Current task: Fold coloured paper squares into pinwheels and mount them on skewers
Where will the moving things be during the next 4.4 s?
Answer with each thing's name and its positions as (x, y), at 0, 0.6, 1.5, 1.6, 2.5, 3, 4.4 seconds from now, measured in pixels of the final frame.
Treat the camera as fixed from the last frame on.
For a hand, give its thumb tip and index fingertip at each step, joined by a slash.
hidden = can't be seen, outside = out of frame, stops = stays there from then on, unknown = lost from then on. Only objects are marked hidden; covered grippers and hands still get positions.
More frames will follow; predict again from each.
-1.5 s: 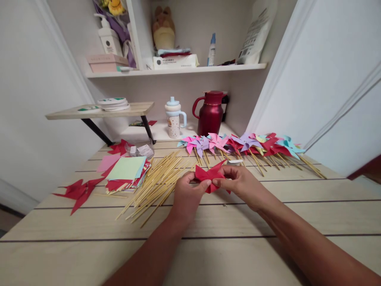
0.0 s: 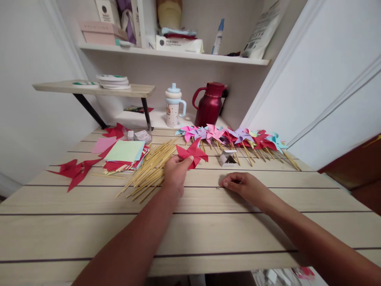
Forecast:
red paper pinwheel: (193, 153) (195, 156) (197, 156) (197, 156) (204, 157) (205, 158) (207, 161)
small metal pin: (218, 188) (215, 188) (219, 171) (214, 166) (213, 162) hidden hidden
left hand: (196, 157)/(193, 157) (197, 159)/(195, 158) (200, 159)/(197, 157) (200, 158)/(197, 156) (206, 161)/(202, 158) (206, 161)/(204, 157) (209, 163)/(208, 161)
right hand: (222, 184)/(223, 189) (218, 189)/(219, 190) (218, 170)/(219, 173) (214, 164)/(215, 166) stops

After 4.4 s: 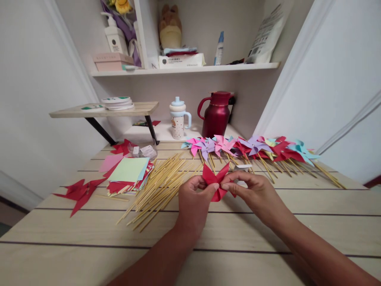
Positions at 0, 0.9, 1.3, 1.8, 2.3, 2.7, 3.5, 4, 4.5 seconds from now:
red paper pinwheel: (215, 182) (219, 182) (223, 183) (224, 181) (224, 182) (229, 182) (241, 195) (246, 200) (252, 203)
left hand: (219, 184)/(217, 181) (220, 183)/(218, 180) (222, 184)/(221, 181) (221, 184)/(222, 183) (223, 184)/(223, 180) (223, 185)/(224, 188) (225, 190)/(236, 194) (225, 192)/(240, 198) (222, 196)/(243, 202)
right hand: (222, 183)/(223, 188) (225, 183)/(228, 190) (225, 183)/(228, 188) (228, 181)/(238, 155) (227, 182)/(224, 161) (227, 184)/(223, 163) (237, 188)/(238, 190) (242, 192)/(252, 188) (244, 198)/(245, 195)

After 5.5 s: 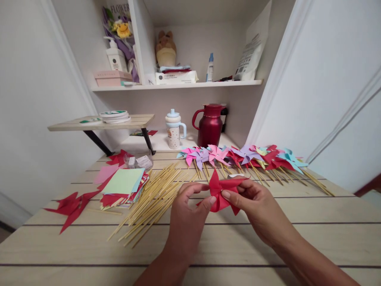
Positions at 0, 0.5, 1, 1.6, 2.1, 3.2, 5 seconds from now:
red paper pinwheel: (220, 191) (214, 195) (234, 214) (242, 220) (217, 198) (237, 215) (229, 193)
left hand: (212, 196)/(210, 189) (214, 195)/(213, 199) (215, 205)/(223, 209) (216, 209)/(225, 207) (218, 200)/(219, 203) (206, 206)/(223, 206) (164, 185)/(163, 187)
right hand: (222, 191)/(224, 188) (218, 195)/(218, 190) (234, 206)/(231, 208) (238, 213)/(235, 213) (223, 196)/(224, 179) (233, 207)/(229, 209) (228, 193)/(231, 188)

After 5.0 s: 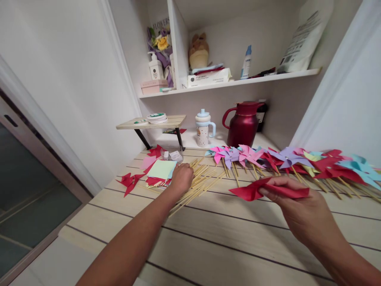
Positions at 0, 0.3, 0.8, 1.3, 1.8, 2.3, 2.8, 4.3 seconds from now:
red paper pinwheel: (260, 189) (259, 191) (259, 191) (258, 192) (257, 193) (258, 193) (260, 189) (275, 175)
left hand: (194, 176)/(193, 178) (192, 173)/(191, 175) (195, 175)/(194, 175) (190, 167)/(191, 169) (195, 172)/(195, 174) (195, 174)/(193, 175) (189, 170)/(190, 171) (209, 186)/(211, 186)

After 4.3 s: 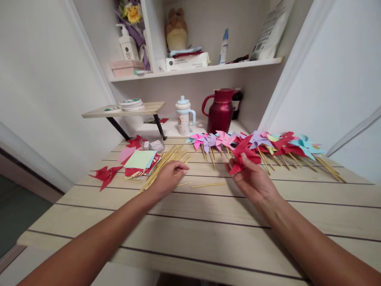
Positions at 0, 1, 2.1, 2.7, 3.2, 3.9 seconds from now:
red paper pinwheel: (242, 155) (252, 149) stops
bamboo skewer: (208, 185) (218, 200) (225, 194) (212, 195) (218, 195) (176, 173)
left hand: (187, 171)/(189, 171) (207, 199)/(211, 211) (226, 217)/(230, 197) (200, 217)/(198, 219) (199, 196)/(200, 199) (165, 180)/(164, 184)
right hand: (242, 153)/(243, 154) (251, 148)/(253, 149) (253, 147)/(256, 148) (248, 152)/(251, 151) stops

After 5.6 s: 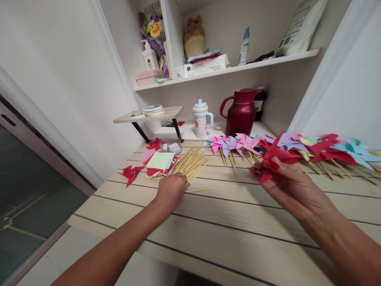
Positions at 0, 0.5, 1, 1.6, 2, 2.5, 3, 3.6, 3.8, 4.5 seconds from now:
red paper pinwheel: (274, 158) (276, 158) (278, 157) (288, 149) (284, 150) (275, 156) (279, 156) (309, 147) (313, 148) (279, 163)
bamboo skewer: hidden hidden (220, 183) (234, 184) (244, 181) (251, 178) (259, 180) (243, 164) (238, 174) (238, 167)
left hand: (187, 185)/(184, 188) (200, 182)/(195, 183) (202, 180)/(201, 184) (226, 185)/(222, 182) (229, 182)/(231, 185) (246, 176)/(247, 180) (255, 183)/(257, 181) (244, 168)/(246, 171) (236, 164)/(241, 169) (239, 167)/(246, 172)
right hand: (271, 158)/(273, 158) (273, 158)/(273, 157) (277, 156)/(275, 155) (289, 150)/(288, 152) (283, 151)/(284, 152) (272, 155)/(274, 156) (281, 154)/(281, 157) (306, 146)/(306, 149) (308, 146)/(311, 149) (278, 160)/(278, 156)

